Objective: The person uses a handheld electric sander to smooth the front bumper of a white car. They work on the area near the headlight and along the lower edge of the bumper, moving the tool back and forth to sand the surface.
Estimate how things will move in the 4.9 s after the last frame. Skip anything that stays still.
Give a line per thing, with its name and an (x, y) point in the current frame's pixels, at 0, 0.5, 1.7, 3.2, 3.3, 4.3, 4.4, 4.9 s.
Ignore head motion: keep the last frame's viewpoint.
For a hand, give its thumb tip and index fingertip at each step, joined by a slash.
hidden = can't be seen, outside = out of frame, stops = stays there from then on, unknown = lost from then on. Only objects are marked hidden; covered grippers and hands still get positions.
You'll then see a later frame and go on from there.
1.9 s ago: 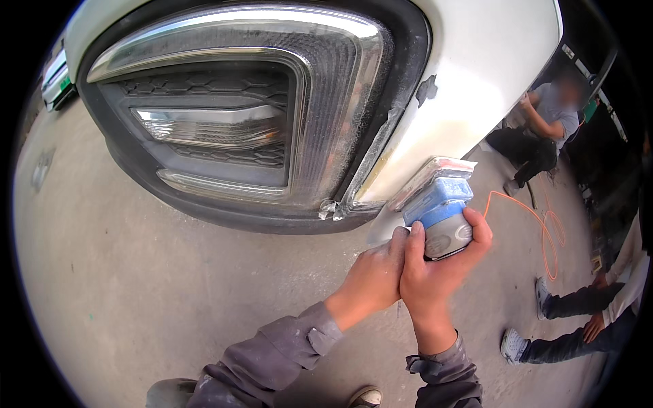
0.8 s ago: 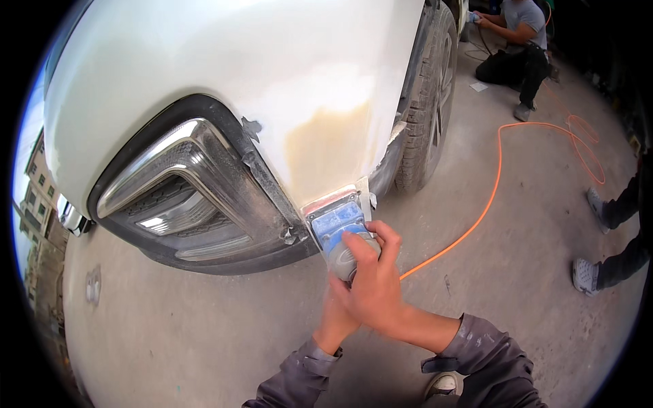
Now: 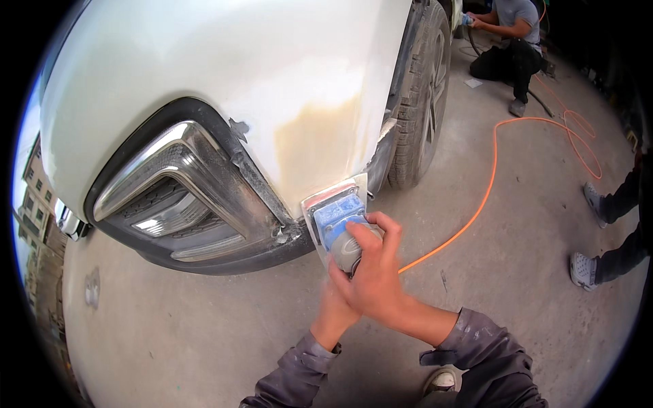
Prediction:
blue and grey handheld sander: (342, 224) (328, 224) (358, 150) (357, 195) (352, 209) (357, 201) (358, 191) (339, 217)
left hand: (374, 282)/(362, 252) (372, 283)/(349, 246) (404, 247)/(387, 213) (387, 255)/(355, 224) (385, 260)/(355, 230) (386, 264)/(357, 226) (388, 256)/(353, 217) (387, 270)/(348, 231)
right hand: (336, 259)/(355, 221) (325, 261)/(339, 221) (341, 186)/(364, 120) (338, 226)/(353, 188) (338, 233)/(354, 197) (342, 233)/(359, 195) (343, 221)/(360, 177) (330, 247)/(338, 214)

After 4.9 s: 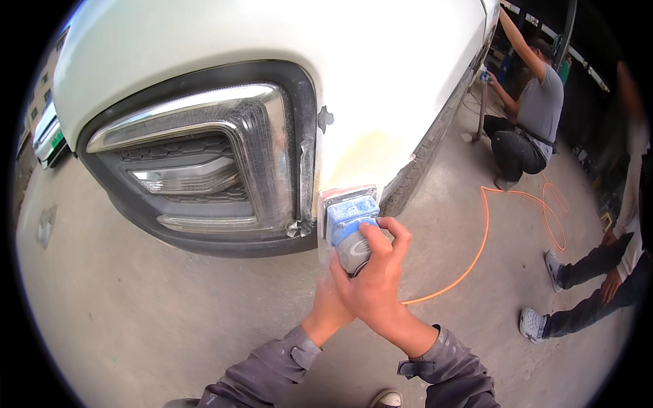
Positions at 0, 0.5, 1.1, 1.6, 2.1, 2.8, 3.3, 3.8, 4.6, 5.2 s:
blue and grey handheld sander: (352, 226) (371, 198) (366, 177) (402, 240) (464, 217) (428, 168) (419, 171) (412, 187) (401, 197) (407, 191)
left hand: (377, 284)/(351, 241) (387, 272)/(373, 234) (387, 263)/(379, 227) (355, 329)/(363, 321) (336, 248)/(362, 211) (271, 284)/(296, 258) (205, 256)/(199, 214) stops
right hand: (340, 252)/(368, 223) (358, 227)/(398, 191) (355, 217)/(400, 170) (394, 263)/(420, 227) (477, 219)/(480, 202) (423, 187)/(452, 161) (417, 180)/(448, 161) (405, 196)/(437, 179) (392, 205)/(428, 187) (395, 201)/(431, 184)

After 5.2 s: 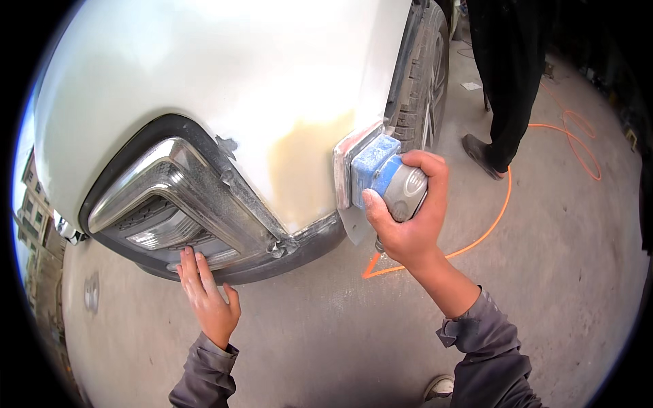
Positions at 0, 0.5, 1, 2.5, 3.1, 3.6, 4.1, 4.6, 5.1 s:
blue and grey handheld sander: (380, 176) (375, 197) (381, 185) (455, 186) (346, 261) (326, 262) (312, 254) (309, 248) (297, 240)
left hand: (219, 286)/(198, 253) (222, 286)/(200, 251) (221, 286)/(199, 252) (344, 310)/(350, 275) (359, 309)/(347, 270) (327, 313)/(338, 273) (312, 310)/(327, 266) (316, 305)/(327, 258) (303, 302)/(321, 259)
right hand: (370, 192)/(406, 160) (365, 212)/(399, 180) (373, 192)/(408, 163) (458, 203)/(485, 171) (336, 323)/(318, 290) (329, 314)/(308, 287) (321, 307)/(297, 274) (317, 300)/(288, 267) (308, 295)/(277, 262)

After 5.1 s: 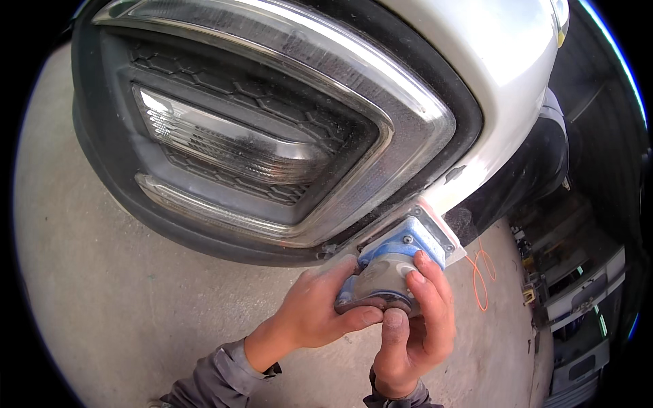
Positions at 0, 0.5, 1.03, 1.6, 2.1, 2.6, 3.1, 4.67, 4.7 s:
blue and grey handheld sander: (398, 260) (369, 278) (379, 272) (384, 270) (357, 282) (346, 285) (342, 285) (365, 271) (360, 276)
left hand: (387, 317)/(360, 279) (357, 328)/(341, 288) (368, 326)/(345, 282) (379, 324)/(356, 279) (351, 330)/(332, 288) (337, 332)/(319, 287) (328, 331)/(311, 287) (353, 324)/(332, 277) (351, 325)/(331, 278)
right hand: (388, 311)/(405, 275) (358, 316)/(363, 291) (370, 316)/(380, 286) (381, 313)/(388, 284) (350, 321)/(353, 297) (334, 323)/(335, 302) (331, 326)/(331, 304) (351, 316)/(357, 292) (349, 317)/(354, 294)

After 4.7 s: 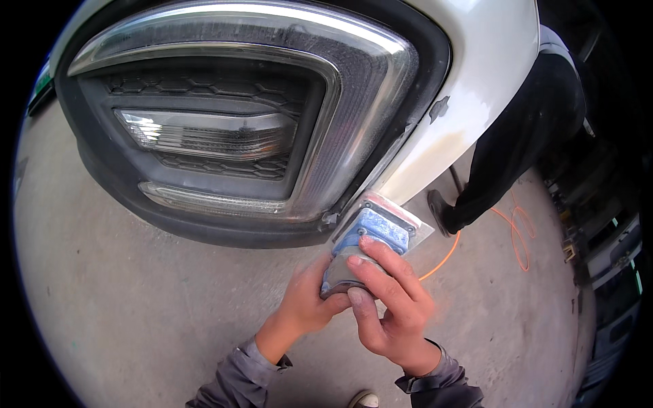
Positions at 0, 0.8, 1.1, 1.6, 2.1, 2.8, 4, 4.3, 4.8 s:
blue and grey handheld sander: (367, 243) (402, 211) (355, 253) (360, 254) (382, 236) (406, 214) (429, 251) (416, 239) (404, 239)
left hand: (365, 297)/(345, 250) (397, 281)/(367, 231) (358, 304)/(332, 266) (369, 299)/(337, 269) (388, 289)/(352, 255) (406, 275)/(374, 236) (410, 297)/(392, 260) (393, 284)/(378, 251) (381, 280)/(367, 243)
right hand: (358, 288)/(354, 262) (389, 264)/(395, 226) (350, 296)/(348, 270) (358, 302)/(365, 267) (380, 286)/(388, 250) (405, 269)/(423, 216) (416, 302)/(450, 274) (403, 291)/(436, 264) (390, 288)/(419, 269)

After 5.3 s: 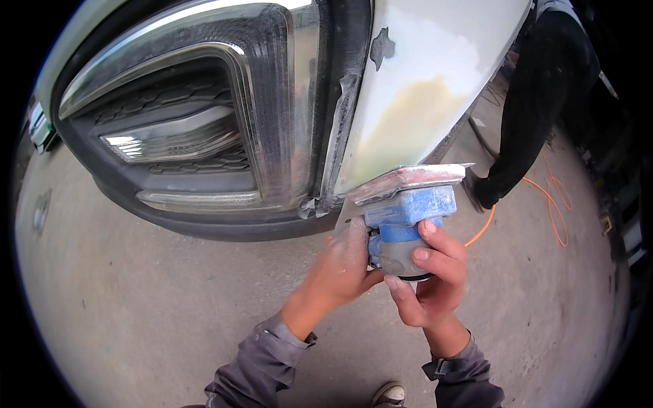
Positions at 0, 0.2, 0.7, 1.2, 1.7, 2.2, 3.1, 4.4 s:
blue and grey handheld sander: (408, 218) (420, 215) (463, 204) (453, 252) (430, 217) (430, 210) (429, 211) (412, 215)
left hand: (385, 269)/(369, 222) (399, 267)/(386, 221) (476, 267)/(477, 229) (472, 270)/(457, 255) (448, 233)/(430, 219) (450, 233)/(436, 222) (447, 236)/(432, 219) (429, 243)/(418, 228)
right hand: (389, 276)/(415, 253) (403, 271)/(433, 247) (447, 263)/(474, 227) (442, 291)/(465, 270) (436, 258)/(452, 216) (434, 248)/(448, 216) (434, 254)/(452, 222) (422, 264)/(442, 220)

